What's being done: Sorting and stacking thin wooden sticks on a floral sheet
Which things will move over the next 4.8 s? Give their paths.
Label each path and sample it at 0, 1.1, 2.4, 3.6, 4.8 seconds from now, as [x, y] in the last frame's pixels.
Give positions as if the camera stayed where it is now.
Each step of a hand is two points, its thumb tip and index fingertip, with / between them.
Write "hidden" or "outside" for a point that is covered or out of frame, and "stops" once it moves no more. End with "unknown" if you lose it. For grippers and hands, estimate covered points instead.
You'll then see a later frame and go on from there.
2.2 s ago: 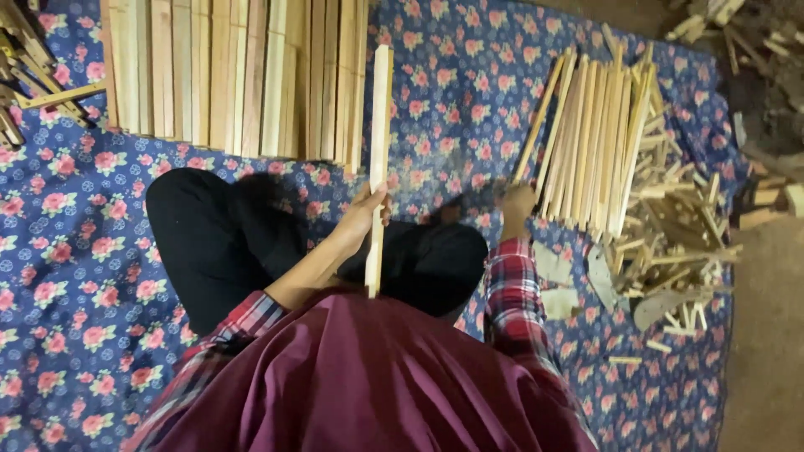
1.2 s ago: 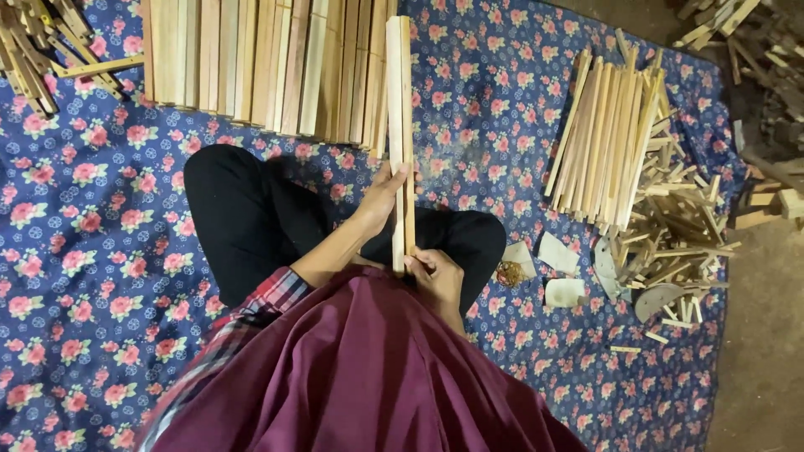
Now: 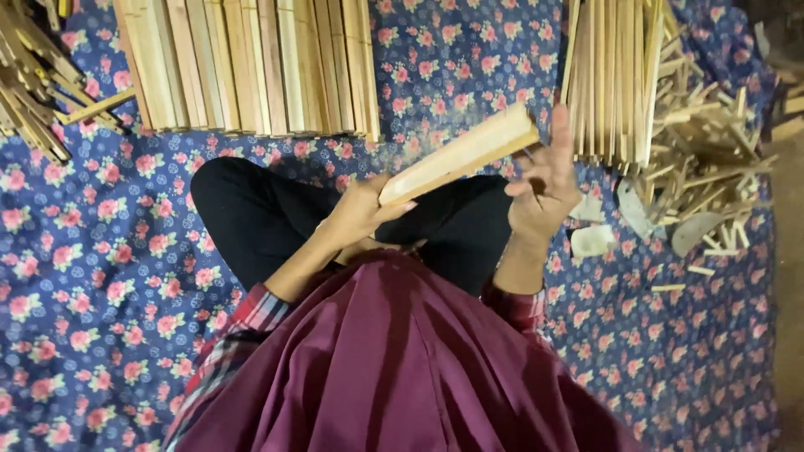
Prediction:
bundle of pale wooden sticks: [433, 171] [435, 206] [435, 211] [416, 201] [411, 210]
left hand: [409, 208]/[394, 192] [404, 229]/[389, 212] [433, 227]/[401, 224] [426, 213]/[394, 215] [415, 224]/[386, 223]
right hand: [502, 184]/[560, 125] [525, 198]/[535, 170] [543, 179]/[516, 183] [561, 212]/[571, 213] [471, 195]/[492, 163]

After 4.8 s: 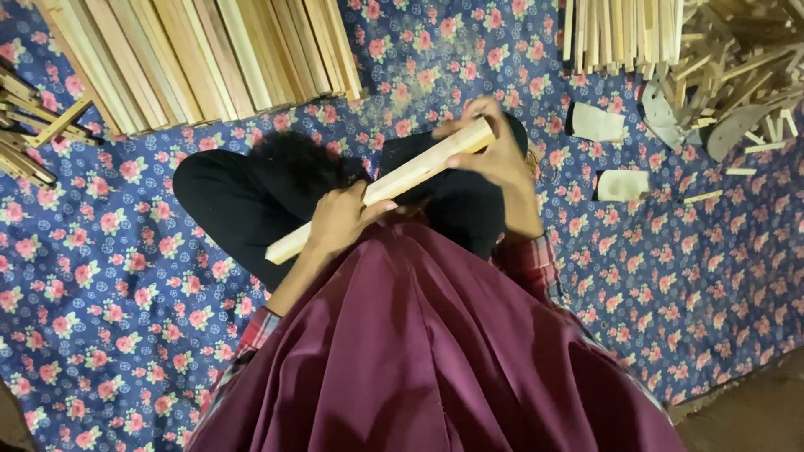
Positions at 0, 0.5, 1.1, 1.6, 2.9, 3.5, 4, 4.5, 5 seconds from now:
bundle of pale wooden sticks: [383, 188] [394, 148] [392, 178] [402, 170] [446, 125] [449, 120] [444, 117] [446, 121] [427, 130]
thin rubber band: [471, 129] [444, 146] [448, 142] hidden hidden [464, 94] [464, 97] [464, 100] [457, 103]
left hand: [391, 203]/[365, 204] [391, 173]/[383, 188] [393, 192]/[359, 182] [412, 179]/[380, 188] [410, 190]/[402, 199] [415, 190]/[408, 196] stops
right hand: [445, 161]/[465, 118] [492, 147]/[497, 156] [482, 123]/[484, 104] [441, 109]/[445, 103] [484, 71]/[461, 72] [486, 79]/[455, 84] [469, 94]/[442, 98] [510, 83]/[455, 76] [478, 95]/[441, 98]

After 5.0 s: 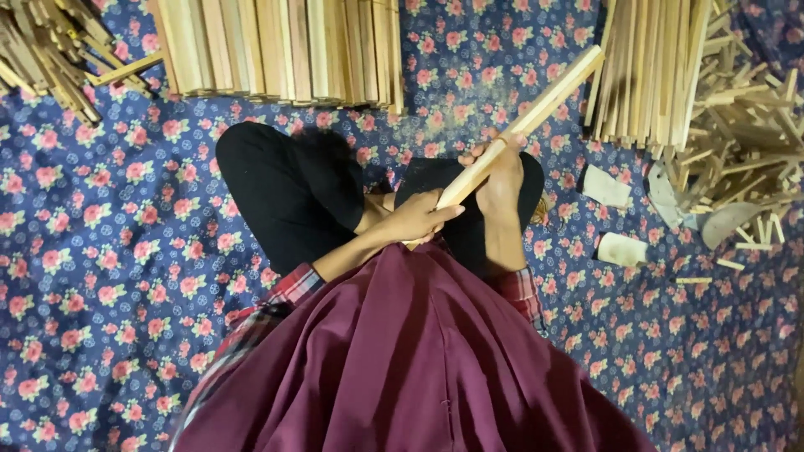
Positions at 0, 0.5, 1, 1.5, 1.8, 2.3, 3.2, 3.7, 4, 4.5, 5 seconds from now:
bundle of pale wooden sticks: [501, 146] [440, 113] outside outside outside outside outside hidden hidden hidden hidden
bundle of pale wooden sticks: hidden hidden hidden hidden hidden [585, 58] [446, 112] [459, 92] [448, 95] [450, 91] [424, 125]
thin rubber band: [505, 141] [448, 114] outside hidden hidden hidden hidden hidden hidden hidden hidden
left hand: [454, 208]/[446, 212] [425, 194]/[419, 195] [390, 114]/[378, 85] [395, 125]/[380, 91] [401, 147]/[385, 105] [437, 193]/[428, 172] [445, 138]/[451, 142] [454, 138]/[456, 134] [448, 144]/[451, 133] [448, 149]/[452, 136] [427, 127]/[436, 139]
right hand: [526, 137]/[491, 133] [422, 159]/[431, 152] [368, 44]/[380, 30] [364, 37]/[366, 8] [455, 74]/[455, 64] [562, 122]/[572, 124] [580, 137]/[584, 132] [461, 210]/[459, 200] [445, 216]/[445, 207] [432, 211]/[431, 205] [480, 185]/[477, 173]

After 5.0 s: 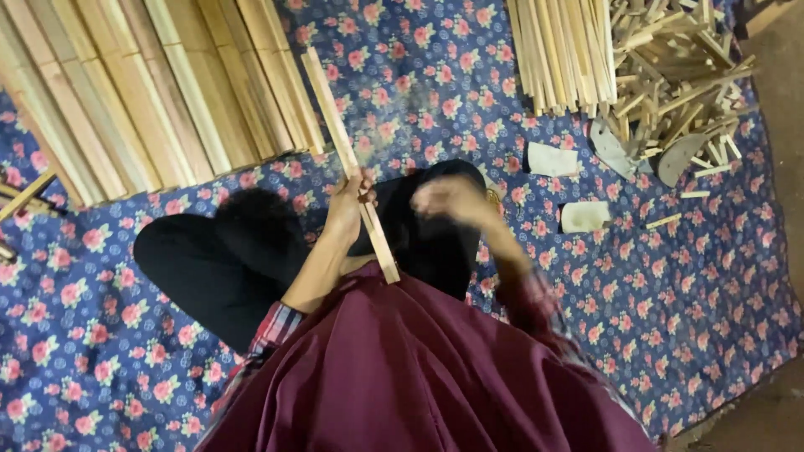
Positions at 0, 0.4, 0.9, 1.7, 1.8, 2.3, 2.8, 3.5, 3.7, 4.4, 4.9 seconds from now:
bundle of pale wooden sticks: [350, 166] [339, 152] [347, 155] [351, 139] [350, 138] [341, 135] [334, 143] [330, 152] [342, 154] [343, 136] [339, 138]
left hand: [353, 168]/[367, 176] [346, 167]/[353, 173] [360, 162]/[359, 168] [358, 147]/[365, 157] [351, 141]/[364, 156] [354, 145]/[358, 154] [345, 150]/[354, 160] [334, 161]/[348, 161] [346, 160]/[359, 160] [349, 159]/[360, 154] [350, 159]/[360, 153]
right hand: [426, 206]/[421, 194] [534, 102]/[557, 87] [514, 90]/[533, 74] [417, 193]/[418, 181] [400, 220]/[404, 207] [379, 246]/[385, 234] [407, 207]/[411, 198] [521, 114]/[517, 118] [470, 204]/[466, 205] [391, 263]/[402, 252] [392, 265]/[403, 236]

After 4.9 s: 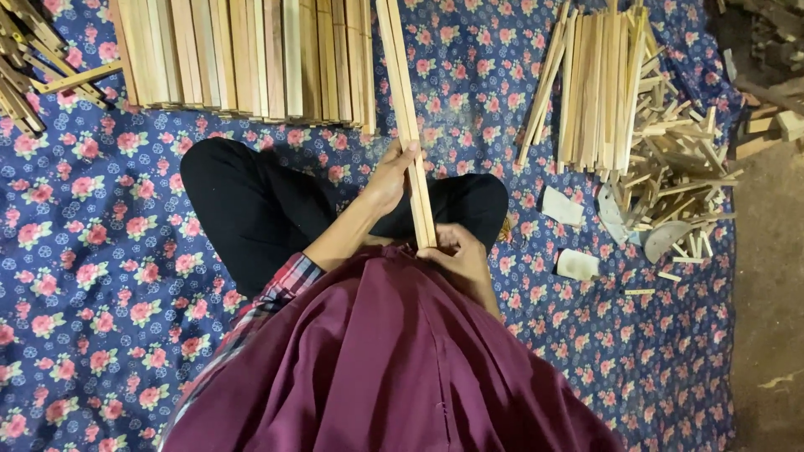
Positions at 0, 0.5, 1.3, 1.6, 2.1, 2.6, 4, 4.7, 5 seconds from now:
bundle of pale wooden sticks: [407, 123] [423, 107] [447, 186] [447, 191] [445, 198] [435, 199] [416, 155] [447, 139] [432, 162]
left hand: [413, 143]/[418, 142] [428, 137]/[440, 150] [423, 217]/[399, 205] [425, 216]/[400, 205] [422, 221]/[400, 203] [417, 222]/[391, 206] [426, 189]/[400, 183] [438, 174]/[427, 173] [426, 190]/[404, 183]
right hand: [418, 250]/[433, 228] [404, 212]/[416, 200] [504, 175]/[551, 143] [507, 181]/[556, 150] [513, 192]/[563, 162] [509, 190]/[551, 163] [549, 134]/[545, 137] [463, 187]/[474, 183] [524, 154]/[515, 153]

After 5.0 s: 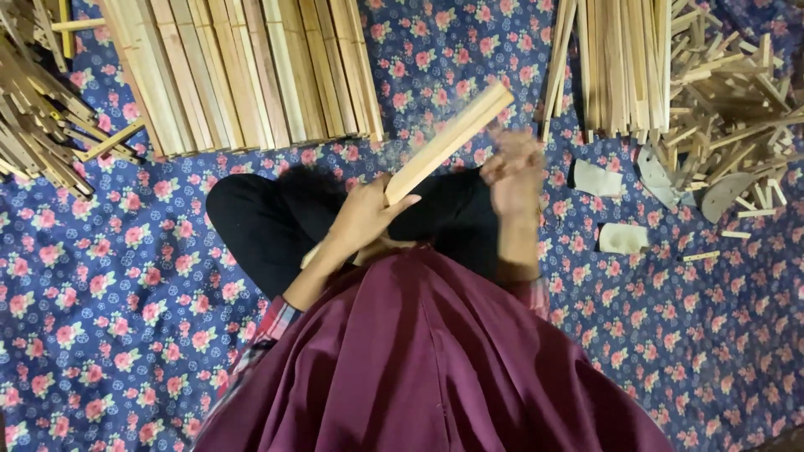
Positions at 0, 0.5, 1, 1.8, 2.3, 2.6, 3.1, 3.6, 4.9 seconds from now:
bundle of pale wooden sticks: [417, 169] [392, 159] [423, 179] [428, 161] [432, 156] [455, 123] [457, 114] [448, 119] [339, 24]
thin rubber band: [433, 190] [430, 196] [514, 111] hidden hidden hidden hidden [456, 96] hidden
left hand: [414, 201]/[394, 195] [397, 203]/[389, 201] [404, 209]/[393, 198] [418, 195]/[408, 186] [436, 192]/[428, 179] [430, 184]/[428, 195] [431, 175]/[429, 183] [428, 175]/[427, 181] [369, 116]/[349, 103]
right hand: [514, 144]/[505, 144] [450, 227]/[439, 238] [514, 126]/[517, 89] [459, 111]/[444, 108] [462, 91]/[443, 105] [487, 74]/[460, 78] [470, 90]/[445, 94] [463, 101]/[434, 100] [368, 116]/[372, 85]

